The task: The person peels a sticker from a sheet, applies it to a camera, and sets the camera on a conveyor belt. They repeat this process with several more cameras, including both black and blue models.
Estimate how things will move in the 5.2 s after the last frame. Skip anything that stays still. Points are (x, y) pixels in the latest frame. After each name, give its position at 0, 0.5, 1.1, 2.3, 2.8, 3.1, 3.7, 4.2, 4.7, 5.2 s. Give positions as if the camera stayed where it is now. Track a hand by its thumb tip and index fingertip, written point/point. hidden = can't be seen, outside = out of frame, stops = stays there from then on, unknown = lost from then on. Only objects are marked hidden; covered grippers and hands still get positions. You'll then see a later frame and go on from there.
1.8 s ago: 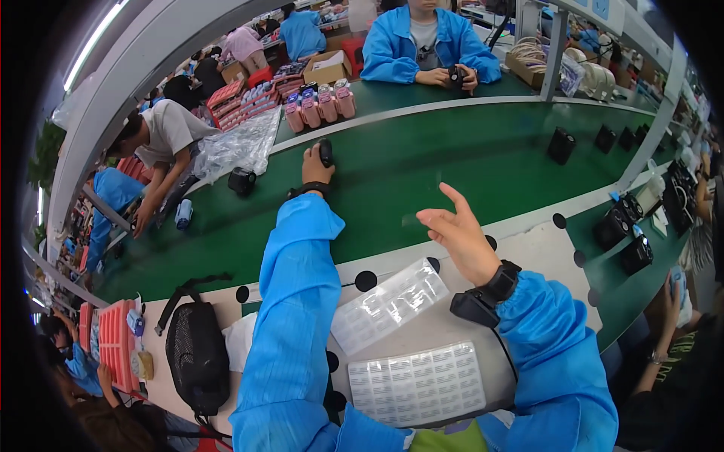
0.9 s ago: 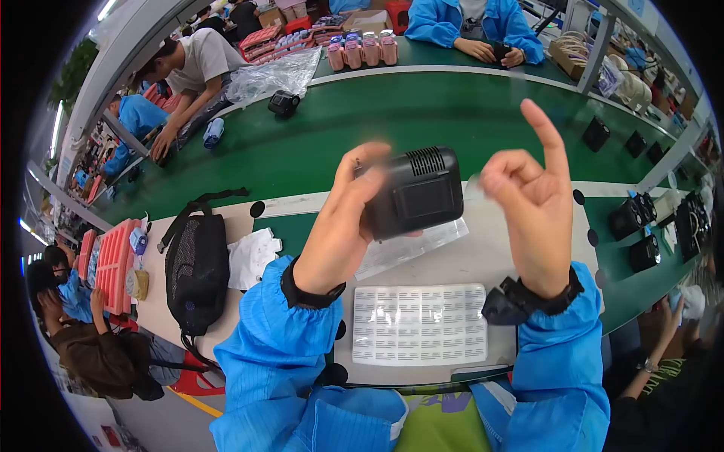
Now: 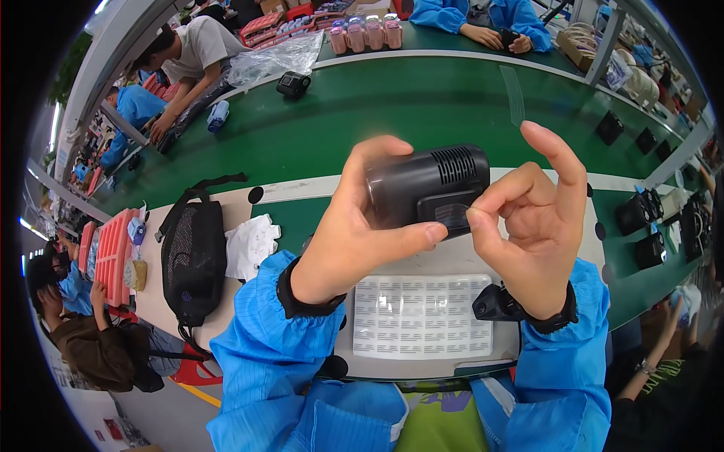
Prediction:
black camera: (428, 190) (428, 192) (429, 189) (398, 91) (458, 99) (505, 37) stops
black camera: (293, 85) (293, 85) (293, 85) (293, 85) (293, 85) (340, 61) (358, 29) hidden (545, 165) (472, 181)
small clear sticker: (512, 95) (504, 106) (493, 119) hidden hidden hidden hidden hidden (505, 209) (480, 218)
left hand: (439, 236)/(408, 144) (438, 225)/(405, 145) (437, 222)/(400, 148) (393, 136)/(401, 128) (359, 83)/(325, 82) (355, 90)/(338, 62) (342, 61)/(338, 50) (420, 139)/(411, 98) (433, 174)/(412, 113) (464, 240)/(418, 132)

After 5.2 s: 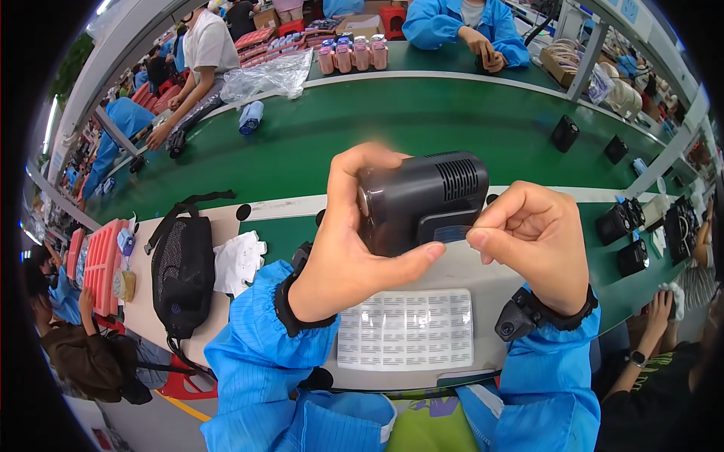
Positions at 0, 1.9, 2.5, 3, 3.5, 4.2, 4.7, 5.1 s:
black camera: (422, 201) (431, 175) (462, 129) (467, 136) stops
narrow translucent sticker sheet: (394, 249) (394, 249) (389, 232) (403, 240) (380, 221) (394, 212) (389, 216) (389, 228)
left hand: (437, 253)/(394, 156) (409, 171)/(394, 139) (373, 236)/(366, 223) (385, 240)/(381, 225) (367, 215)/(363, 206) (369, 205)/(368, 199) (375, 206)/(373, 199) (375, 216)/(374, 206)
right hand: (471, 236)/(481, 229) (449, 175)/(439, 137) (467, 130)/(482, 110) (419, 226)/(418, 217) (411, 214)/(412, 206) (406, 204)/(406, 192) (419, 192)/(417, 181) (403, 212)/(399, 178)

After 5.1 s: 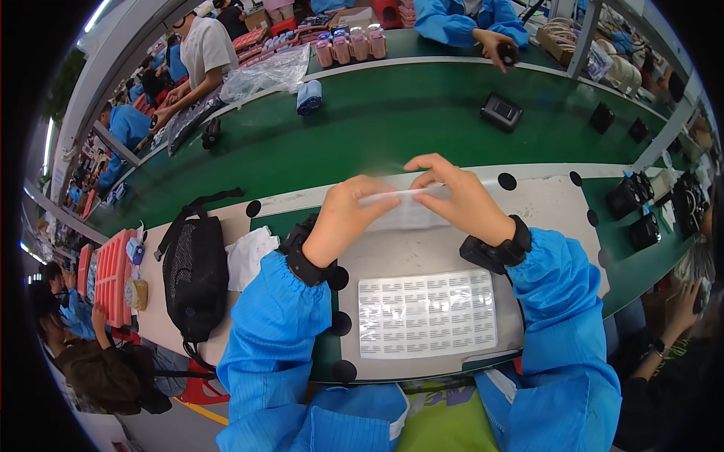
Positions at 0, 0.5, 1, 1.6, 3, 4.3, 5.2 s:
light blue camera: (309, 97) (309, 97) (309, 97) (330, 85) hidden (451, 174) (546, 177)
narrow translucent sticker sheet: (409, 208) (417, 210) (441, 241) stops
small clear sticker: hidden hidden (423, 173) (449, 153) (517, 181) (456, 205) (450, 209)
left hand: (393, 199)/(391, 189) (391, 198)/(393, 193) (397, 215)/(383, 201) (345, 100)/(321, 78) unknown
right hand: (422, 192)/(416, 158) (424, 198)/(414, 153) (440, 175)/(436, 143) (478, 154)/(476, 149) (541, 184)/(540, 148) (476, 207)/(481, 203) (472, 224)/(454, 155)

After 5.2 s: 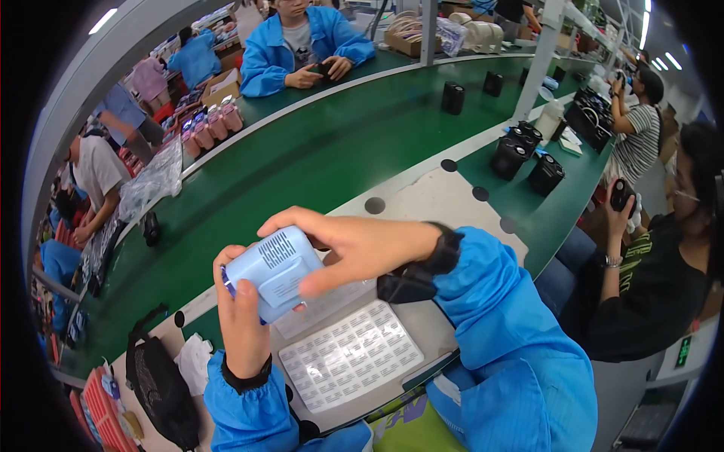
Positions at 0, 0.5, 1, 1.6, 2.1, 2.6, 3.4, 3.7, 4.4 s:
light blue camera: (273, 273) (315, 175) (294, 172) stops
black camera: (152, 228) (152, 228) (152, 228) (152, 228) (152, 228) (152, 228) (175, 206) (178, 205) (171, 207)
narrow translucent sticker sheet: (326, 306) (326, 306) (309, 293) (264, 264) (278, 257) (319, 299) stops
small clear sticker: hidden hidden hidden (246, 250) (250, 253) (270, 249) (291, 231) (292, 229) (296, 226)
left hand: (243, 279)/(244, 247) (262, 281)/(246, 257) (279, 304)/(271, 289) (230, 277)/(233, 268) (240, 275)/(239, 269) (254, 298)/(237, 282) (194, 211)/(170, 203) (196, 203)/(183, 188) (193, 192)/(178, 180)
right hand: (298, 297)/(270, 238) (310, 170)/(328, 156) (290, 221)/(283, 197) (268, 248)/(263, 237) (268, 252)/(265, 247) (277, 242)/(275, 240) (298, 222)/(296, 222) (294, 227)/(293, 226) (299, 215)/(300, 216)

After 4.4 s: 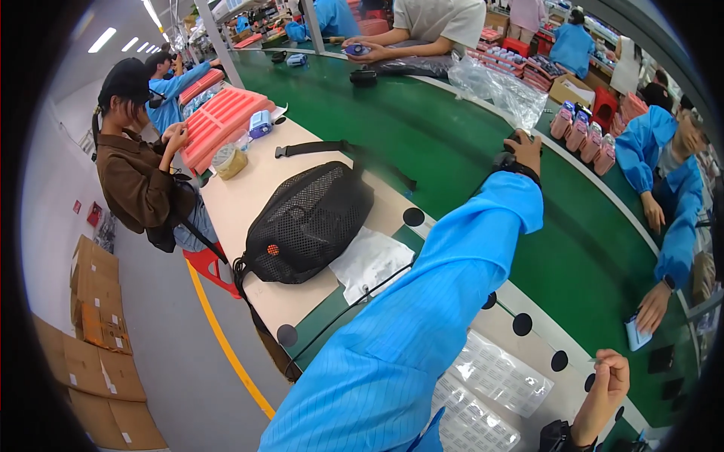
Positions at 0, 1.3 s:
black camera: (517, 144) (609, 416)
small clear sticker: (593, 360) (623, 433)
left hand: (536, 160)/(541, 137) (607, 395)/(625, 339)
right hand: (603, 363)/(602, 363) (625, 445)/(651, 425)

